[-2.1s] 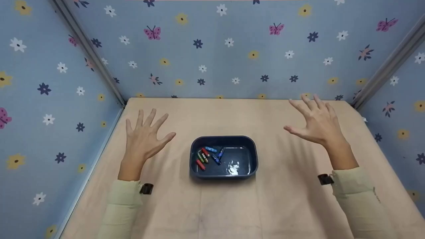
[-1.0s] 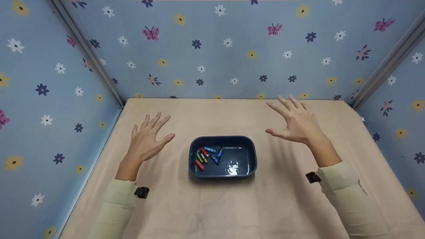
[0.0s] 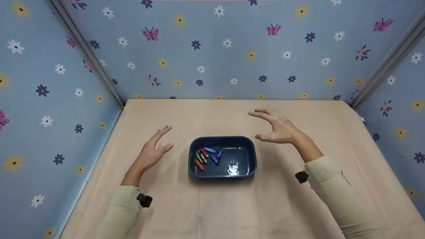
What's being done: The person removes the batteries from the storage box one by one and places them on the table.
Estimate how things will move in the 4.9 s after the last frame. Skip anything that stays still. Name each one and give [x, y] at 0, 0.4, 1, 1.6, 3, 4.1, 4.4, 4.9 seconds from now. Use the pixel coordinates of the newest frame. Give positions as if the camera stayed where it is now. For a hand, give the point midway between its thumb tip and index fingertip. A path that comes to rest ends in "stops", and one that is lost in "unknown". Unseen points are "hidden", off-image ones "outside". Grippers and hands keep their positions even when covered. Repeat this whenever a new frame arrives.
dark blue battery: [219, 154] [219, 154] [219, 154] [219, 154] [220, 154] [223, 156] [225, 158] [226, 160]
left hand: [167, 133] [172, 141] [181, 149] [188, 152] stops
right hand: [248, 122] [241, 126] [230, 136] [223, 140] [216, 152] [217, 156] [218, 158] [222, 159]

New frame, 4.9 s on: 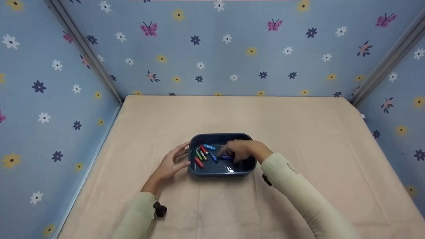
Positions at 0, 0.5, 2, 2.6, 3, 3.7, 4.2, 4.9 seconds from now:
dark blue battery: [226, 157] [228, 159] [230, 149] [240, 143] [250, 138] [261, 132] [263, 137] [262, 145]
right hand: [221, 156] [222, 158] [224, 147] [233, 141] [244, 136] [255, 131] [256, 135] [256, 144]

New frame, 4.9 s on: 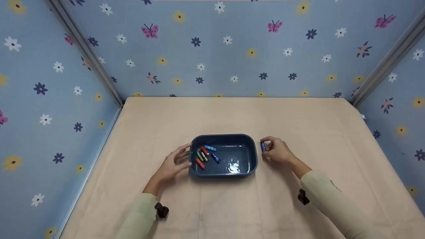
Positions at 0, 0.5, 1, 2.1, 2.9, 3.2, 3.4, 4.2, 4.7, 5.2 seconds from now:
right hand: [257, 145] [256, 145] [257, 144] [248, 132] [230, 134] [222, 137] [216, 138] [209, 146] [207, 152] [206, 155]

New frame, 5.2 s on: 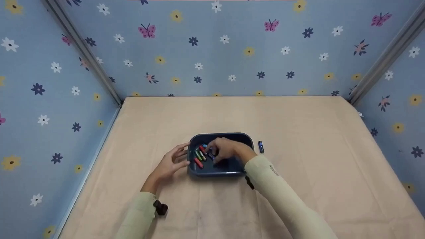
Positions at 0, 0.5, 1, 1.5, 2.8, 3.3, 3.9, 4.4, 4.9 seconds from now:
blue and black battery: [211, 156] [212, 157] [214, 156] [216, 157] [219, 157] [228, 154] [238, 148] [250, 143] [264, 140]
right hand: [205, 154] [205, 156] [206, 156] [209, 156] [213, 155] [220, 151] [230, 145] [243, 140] [257, 138]

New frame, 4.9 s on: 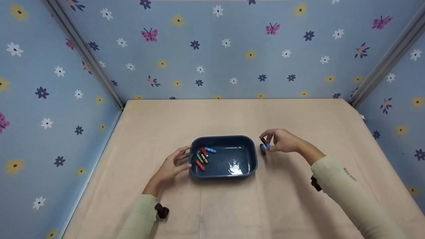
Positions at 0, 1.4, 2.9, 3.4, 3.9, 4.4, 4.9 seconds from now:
right hand: [258, 141] [261, 145] [263, 138] [260, 136] [253, 131] [241, 131] [224, 133]

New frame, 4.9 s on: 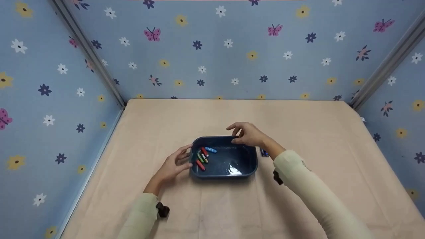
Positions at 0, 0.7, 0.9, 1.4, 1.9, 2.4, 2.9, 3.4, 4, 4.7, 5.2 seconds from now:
light blue battery: [211, 149] [211, 149] [211, 149] [211, 149] [211, 149] [212, 154] [210, 156] [215, 158] [214, 156] [221, 152] [229, 150]
right hand: [225, 133] [216, 139] [214, 142] [208, 148] [207, 151] [207, 152] [204, 154] [209, 157] [210, 155] [216, 150] [223, 148]

